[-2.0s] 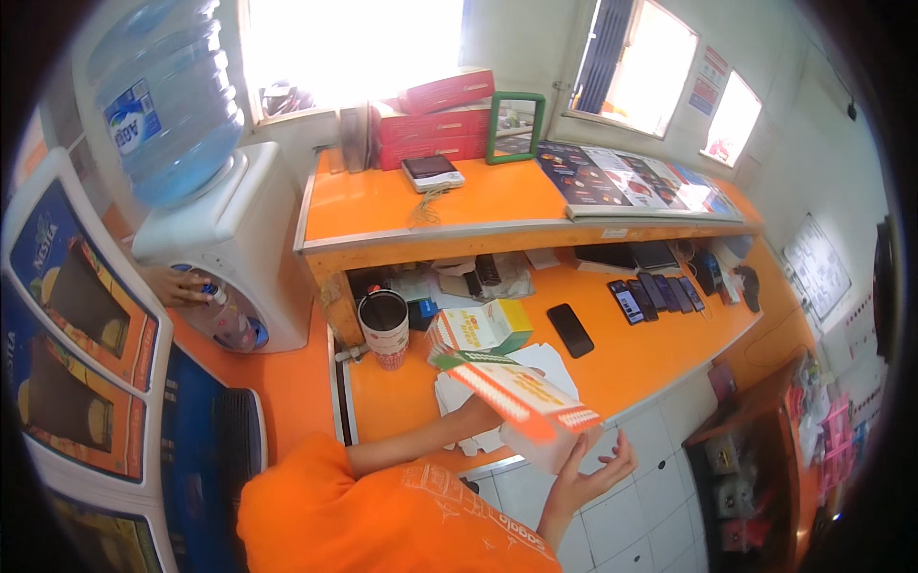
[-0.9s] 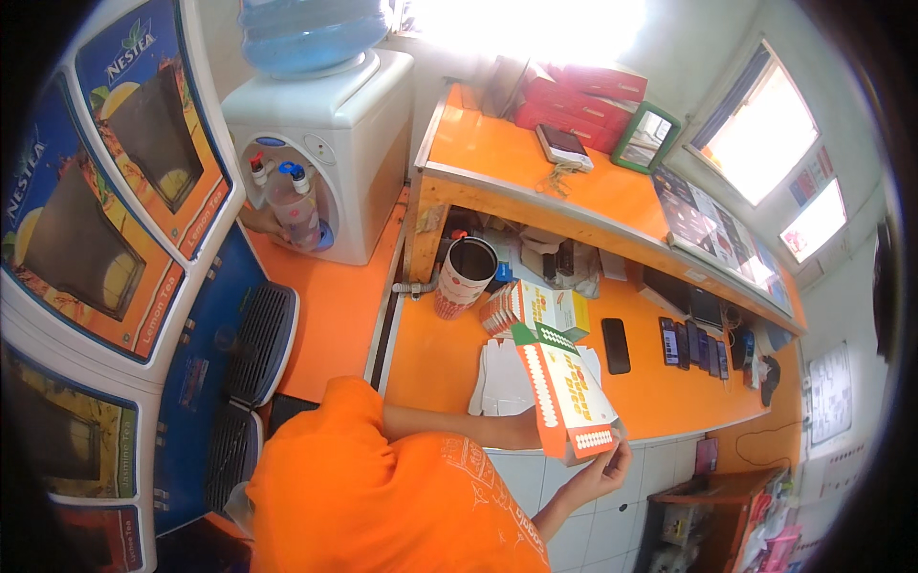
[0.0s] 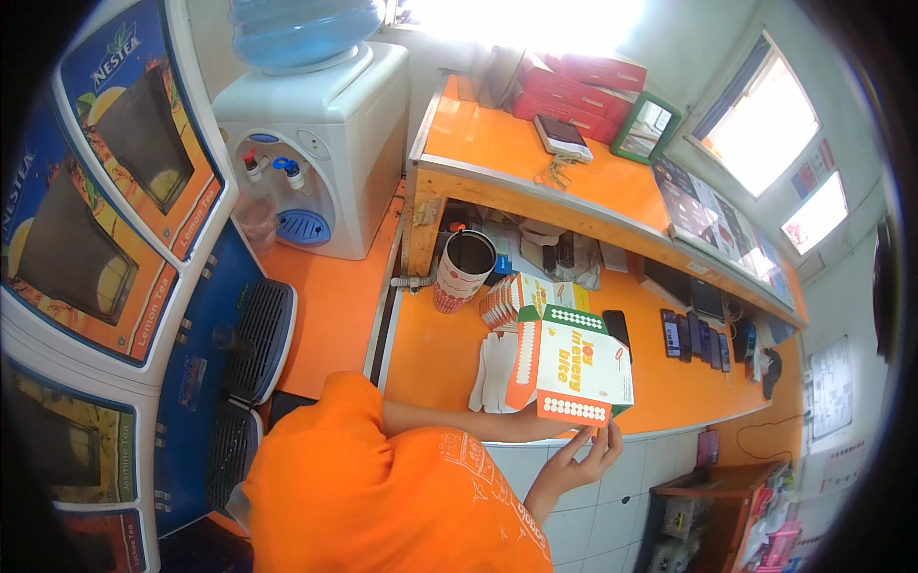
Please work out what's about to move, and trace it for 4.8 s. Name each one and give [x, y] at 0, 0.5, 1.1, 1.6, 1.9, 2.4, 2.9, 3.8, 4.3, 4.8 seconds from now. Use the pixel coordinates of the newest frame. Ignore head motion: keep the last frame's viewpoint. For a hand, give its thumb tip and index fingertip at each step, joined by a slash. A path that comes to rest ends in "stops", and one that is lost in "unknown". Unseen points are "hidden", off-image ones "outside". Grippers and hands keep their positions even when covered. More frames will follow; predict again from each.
printed cardboard food box: [571, 372] [582, 394] [580, 404] [579, 399] [581, 433] [591, 461] [598, 461] [604, 465] [602, 475] [602, 476]
left hand: [598, 427]/[601, 416] [567, 467]/[571, 464] [597, 419]/[607, 395] [579, 435]/[602, 417] [599, 412]/[619, 395] [623, 431]/[642, 418] [604, 465]/[629, 447] [585, 425]/[604, 416] [590, 417]/[603, 401] [596, 419]/[596, 413]
right hand: [591, 426]/[602, 417] [579, 421]/[591, 408] [599, 431]/[606, 423] [595, 440]/[600, 437] [611, 437]/[610, 437] [609, 464]/[618, 463] [608, 466]/[631, 467] [608, 457]/[610, 456] [591, 449]/[614, 447] [589, 445]/[609, 442]

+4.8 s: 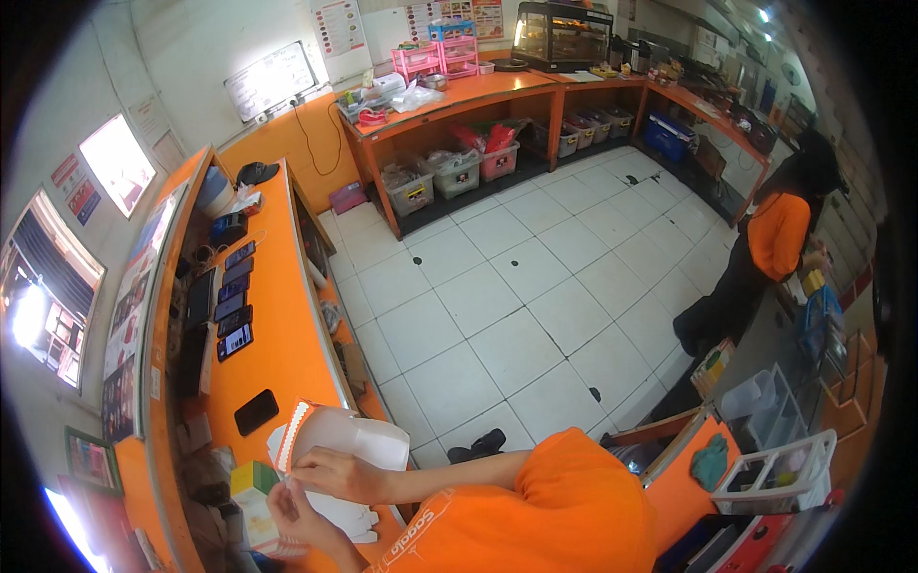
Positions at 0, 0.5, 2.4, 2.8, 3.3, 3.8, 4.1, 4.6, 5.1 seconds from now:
printed cardboard food box: [337, 441] [335, 436] [311, 442] [330, 466] [304, 459] [306, 469] [311, 478] [292, 449] [294, 472]
left hand: [292, 484]/[288, 484] [288, 479]/[288, 482] [295, 495]/[283, 499] [297, 498]/[288, 501] [296, 499]/[292, 503] [311, 488]/[301, 487] [303, 487]/[293, 484] [297, 489]/[285, 488] [306, 487]/[285, 479]
right hand: [311, 488]/[295, 477] [310, 484]/[294, 471] [307, 494]/[297, 488] [315, 495]/[305, 486] [307, 491]/[299, 482] [303, 454]/[296, 450] [301, 460]/[293, 452] [301, 476]/[289, 472] [305, 478]/[292, 469]

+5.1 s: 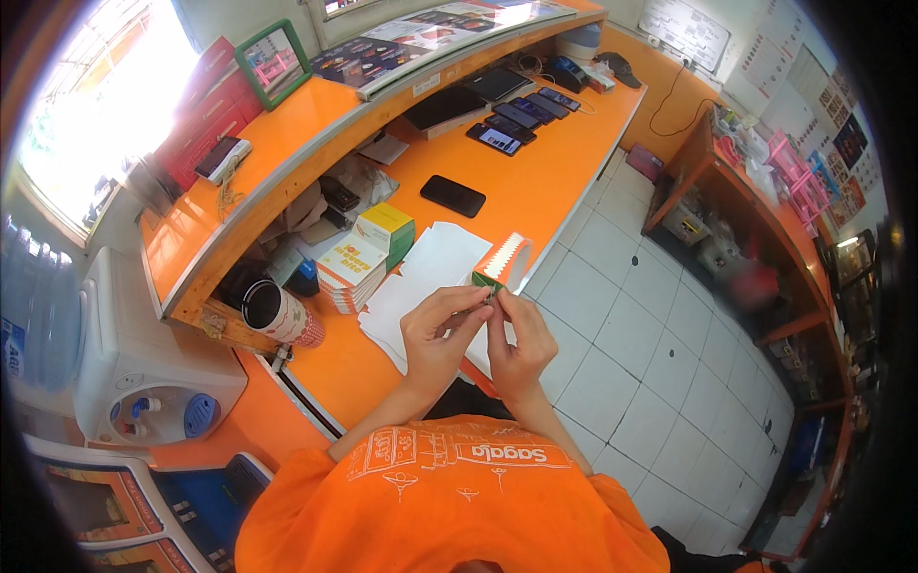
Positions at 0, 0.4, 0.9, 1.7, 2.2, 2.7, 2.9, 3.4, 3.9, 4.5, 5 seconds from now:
printed cardboard food box: [496, 294] [484, 292] [460, 307] [457, 349] [449, 351] [432, 341] [447, 307] [451, 332] [476, 316] [462, 299] [391, 332]
left hand: [484, 314]/[484, 289] [484, 312]/[493, 288] [460, 301]/[438, 260] [422, 286]/[436, 305] [439, 273]/[443, 286] [408, 255]/[410, 267] [424, 268]/[435, 269] [441, 293]/[425, 264] [454, 343]/[437, 253] [442, 374]/[422, 243] [395, 298]/[390, 266]
right hand: [492, 307]/[501, 292] [511, 297]/[495, 287] [481, 307]/[461, 312] [446, 326]/[432, 314] [489, 279]/[470, 294] [462, 321]/[455, 325] [478, 308]/[481, 299] [480, 316]/[483, 306] [509, 291]/[512, 285] [513, 287]/[512, 259] [466, 303]/[423, 324]

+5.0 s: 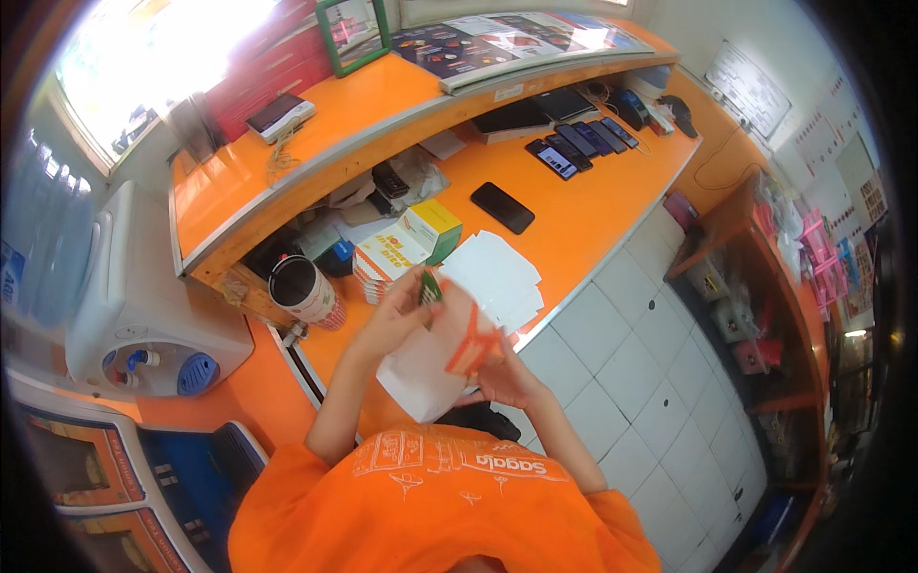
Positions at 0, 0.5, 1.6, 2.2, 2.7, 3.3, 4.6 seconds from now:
printed cardboard food box: [438, 347] [409, 288] [396, 255] [405, 236] stops
printed cardboard food box: [488, 284] [488, 284] [488, 284] [464, 303] [468, 313] [515, 306] [511, 320]
left hand: [442, 308]/[441, 274] [387, 306]/[395, 291] [385, 301]/[383, 284] [399, 273]/[402, 252] [454, 279]/[460, 251] [488, 310]/[515, 295] [499, 302]/[499, 281]
right hand: [507, 326]/[454, 335] [438, 297]/[433, 272] [416, 265]/[429, 216] [491, 277]/[520, 243] [501, 267]/[517, 235] [541, 296]/[538, 285] [506, 315]/[518, 287]

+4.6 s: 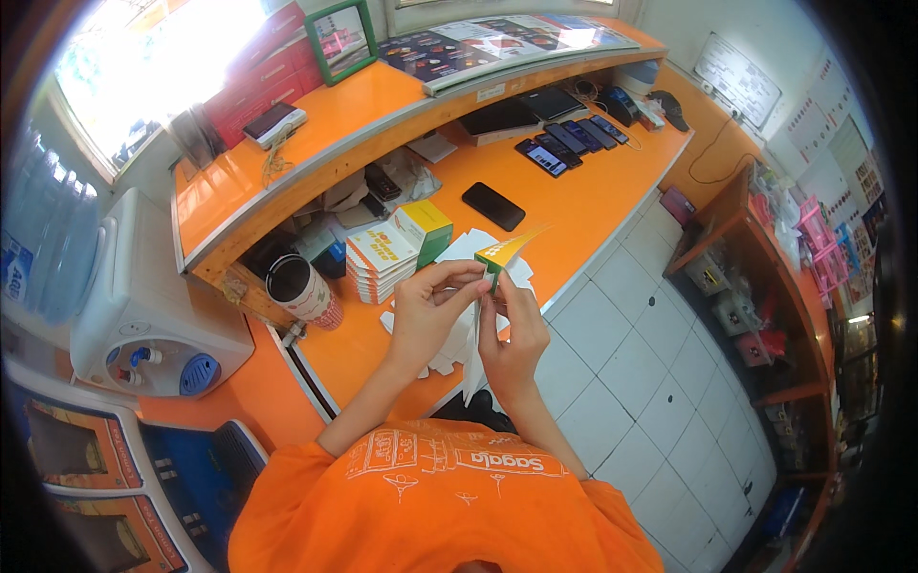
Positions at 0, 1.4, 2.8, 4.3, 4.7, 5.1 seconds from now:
printed cardboard food box: [488, 298] [425, 288] [442, 287] [535, 293] [530, 299] [537, 312]
left hand: [481, 288]/[481, 268] [480, 298]/[473, 282] [490, 294]/[484, 275] [484, 318]/[490, 301] [479, 310]/[483, 282] [479, 322]/[495, 293]
right hand: [490, 301]/[499, 272] [511, 301]/[511, 297] [512, 304]/[511, 292] [516, 309]/[522, 300] [520, 307]/[524, 296] [508, 316]/[510, 309]

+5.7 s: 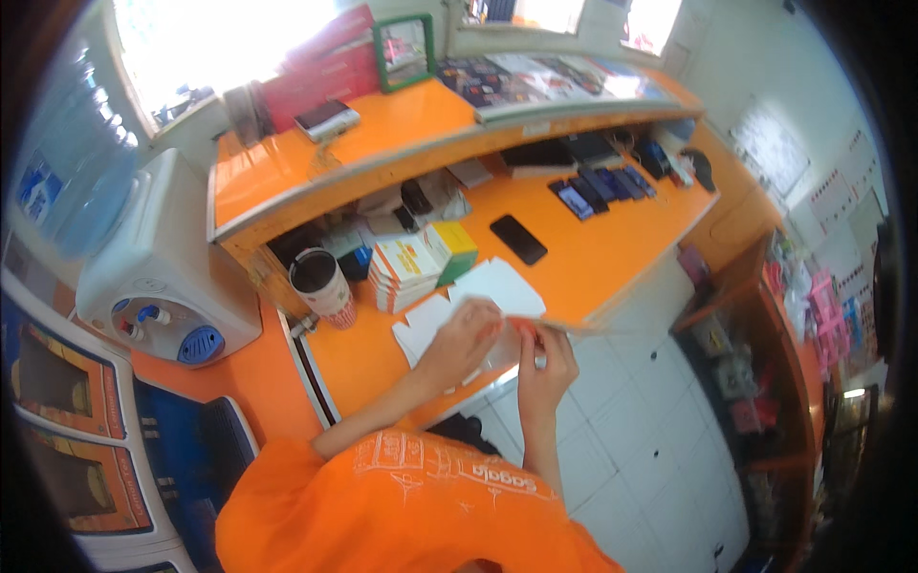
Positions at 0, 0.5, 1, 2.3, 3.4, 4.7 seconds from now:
printed cardboard food box: [534, 332] [564, 368] [549, 369] [570, 336] [456, 292] [461, 309]
left hand: [495, 332]/[501, 314] [484, 335]/[495, 329] [473, 341]/[484, 338] [510, 332]/[519, 310] [472, 318]/[470, 311] [493, 341]/[492, 322]
right hand: [529, 331]/[532, 321] [525, 348]/[538, 334] [521, 353]/[534, 340] [516, 344]/[521, 321] [488, 355]/[496, 342] [523, 344]/[530, 339]

